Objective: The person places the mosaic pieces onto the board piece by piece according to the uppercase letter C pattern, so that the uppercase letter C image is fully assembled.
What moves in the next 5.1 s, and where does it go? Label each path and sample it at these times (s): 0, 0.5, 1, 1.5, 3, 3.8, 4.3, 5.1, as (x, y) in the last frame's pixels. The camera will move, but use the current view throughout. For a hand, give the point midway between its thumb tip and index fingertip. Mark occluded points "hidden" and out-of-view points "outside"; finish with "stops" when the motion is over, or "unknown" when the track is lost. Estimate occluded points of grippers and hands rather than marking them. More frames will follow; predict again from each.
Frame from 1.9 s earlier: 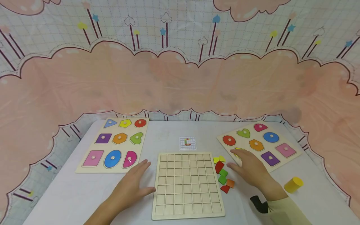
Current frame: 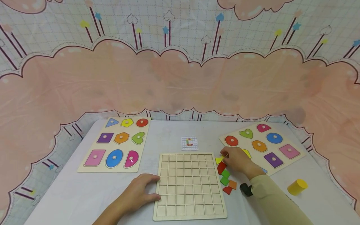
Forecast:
yellow quarter-circle tile: (223, 159) (223, 158) (224, 158) (225, 159) (189, 161) (181, 164) stops
right hand: (218, 157) (218, 157) (220, 158) (222, 158) (184, 160) (177, 163) stops

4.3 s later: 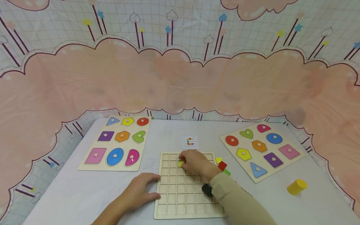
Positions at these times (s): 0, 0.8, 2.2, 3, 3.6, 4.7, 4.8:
right hand: (177, 162) (177, 164) (206, 158) (218, 166) (222, 166) stops

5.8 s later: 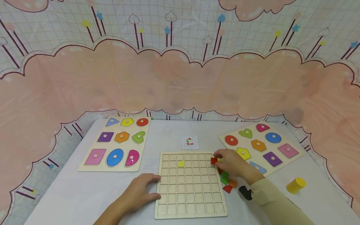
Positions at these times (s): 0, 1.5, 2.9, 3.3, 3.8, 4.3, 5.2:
red square tile: (214, 161) (191, 161) (188, 163) stops
right hand: (210, 161) (187, 160) (185, 162) (184, 162) (186, 160) (207, 155) (217, 160)

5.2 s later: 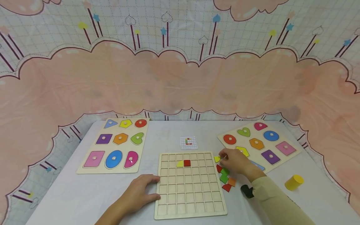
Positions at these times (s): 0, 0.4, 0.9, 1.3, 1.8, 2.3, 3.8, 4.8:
yellow quarter-circle tile: (217, 159) (217, 159) (217, 158) (216, 158) (216, 158) (216, 157) (196, 159) (193, 162)
right hand: (216, 159) (215, 159) (212, 158) (211, 158) (211, 158) (211, 157) (191, 159) (189, 162)

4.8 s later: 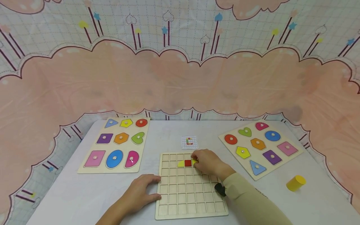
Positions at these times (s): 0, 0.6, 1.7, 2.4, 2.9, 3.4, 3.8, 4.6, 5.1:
green square tile: (226, 172) (226, 172) (226, 172) (225, 171) (225, 171) (226, 169) (227, 169) (226, 167) (213, 167)
right hand: (190, 162) (191, 160) (218, 165) (220, 170) (220, 169) (221, 169) (222, 169) (223, 167) (210, 166)

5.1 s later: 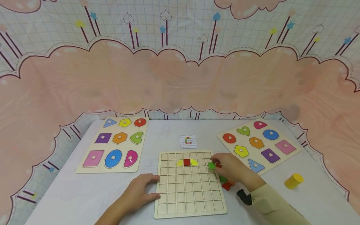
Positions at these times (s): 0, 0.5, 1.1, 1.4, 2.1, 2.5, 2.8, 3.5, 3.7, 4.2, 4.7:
green square tile: (212, 166) (197, 167) (186, 167) (184, 168) (181, 170) stops
right hand: (208, 165) (194, 166) (183, 167) (181, 167) (177, 168) (177, 168) (176, 168) (192, 161) (200, 162) (214, 165) (218, 173)

